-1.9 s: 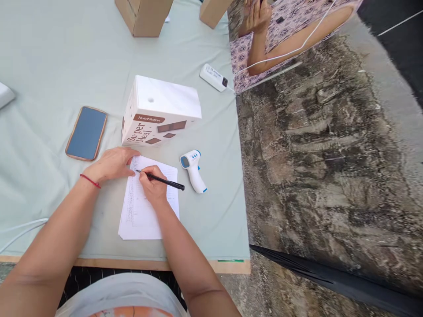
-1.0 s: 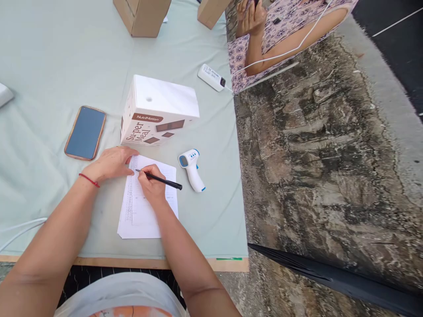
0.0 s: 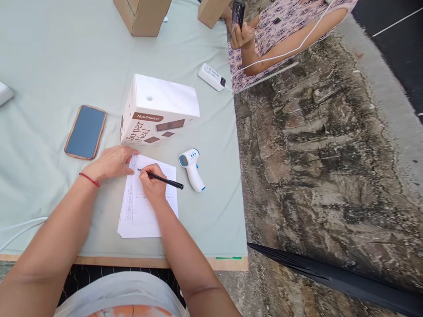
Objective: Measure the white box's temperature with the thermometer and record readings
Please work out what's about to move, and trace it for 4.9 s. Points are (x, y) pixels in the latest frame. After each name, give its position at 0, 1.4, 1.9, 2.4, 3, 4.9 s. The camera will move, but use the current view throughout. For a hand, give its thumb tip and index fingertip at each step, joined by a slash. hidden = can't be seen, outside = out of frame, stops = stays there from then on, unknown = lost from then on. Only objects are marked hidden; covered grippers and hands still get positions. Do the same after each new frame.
white Super Meal box: (157, 109) (157, 109) (159, 110) (159, 116) (163, 121) (142, 103)
white and blue infrared thermometer: (192, 168) (192, 168) (191, 164) (190, 153) (184, 143) (182, 153)
left hand: (129, 170)/(135, 158) (126, 155)/(129, 156) (138, 144)/(126, 112) (138, 134)/(133, 125) (143, 145)/(140, 128) (123, 133)/(109, 118)
right hand: (144, 172)/(144, 175) (160, 178)/(150, 171) (183, 173)/(191, 166) (185, 163)/(177, 160) (177, 153)/(168, 154) (173, 165)/(178, 157)

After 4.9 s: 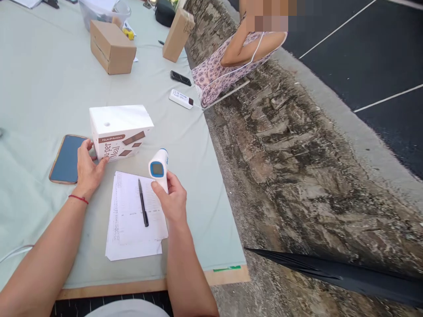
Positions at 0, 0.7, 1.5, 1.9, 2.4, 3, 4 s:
white and blue infrared thermometer: (159, 171) (165, 172) (166, 185) stops
left hand: (107, 158)/(93, 145) (120, 172)/(120, 171) (115, 182)/(120, 172) stops
right hand: (152, 182)/(158, 174) (164, 183)/(158, 179) (134, 198)/(133, 186) (128, 194)/(121, 192) (123, 196)/(121, 195) stops

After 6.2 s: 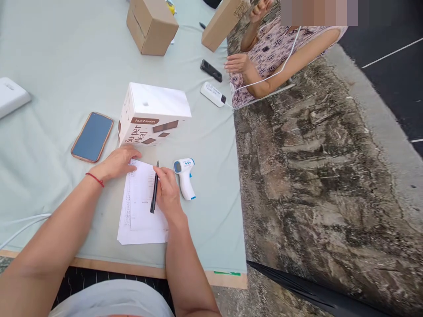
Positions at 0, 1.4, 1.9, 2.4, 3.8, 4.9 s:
white Super Meal box: (153, 114) hidden hidden (165, 129) hidden (155, 113)
white and blue infrared thermometer: (185, 177) (180, 156) (178, 156) (178, 156) (192, 170) (175, 177)
right hand: (160, 179)/(151, 168) (172, 166)/(168, 163) (170, 166)/(167, 165) (171, 166)/(167, 163) (184, 177)/(180, 172) (151, 183)/(151, 172)

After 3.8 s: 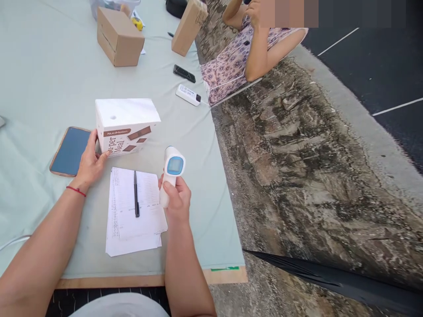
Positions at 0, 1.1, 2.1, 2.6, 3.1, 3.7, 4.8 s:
white and blue infrared thermometer: (171, 173) (159, 182) stops
right hand: (162, 182)/(161, 177) (132, 192)/(133, 180) (124, 192)/(122, 191) stops

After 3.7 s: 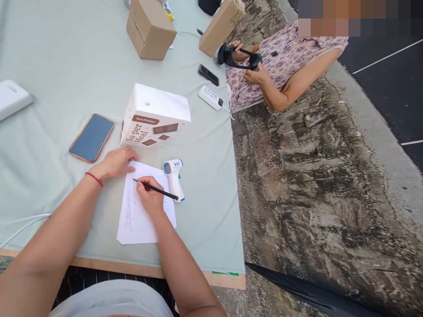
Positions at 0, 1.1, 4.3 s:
white and blue infrared thermometer: (174, 178) (174, 178) (175, 169)
black pen: (157, 189) (157, 190) (143, 189)
right hand: (140, 184)/(137, 183) (141, 184)/(138, 184) (172, 179)/(165, 175)

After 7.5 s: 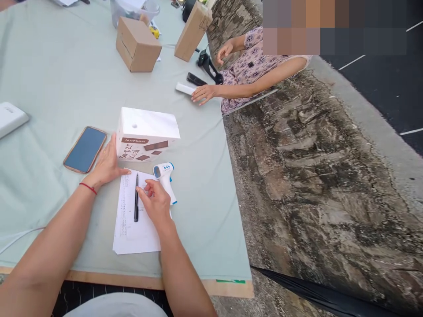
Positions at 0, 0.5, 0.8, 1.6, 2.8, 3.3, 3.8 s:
black pen: (137, 197) (139, 192) (136, 195) (153, 197) stops
right hand: (142, 186)/(145, 182) (140, 195)/(142, 176) (134, 199)/(139, 177) (134, 193)/(132, 192) stops

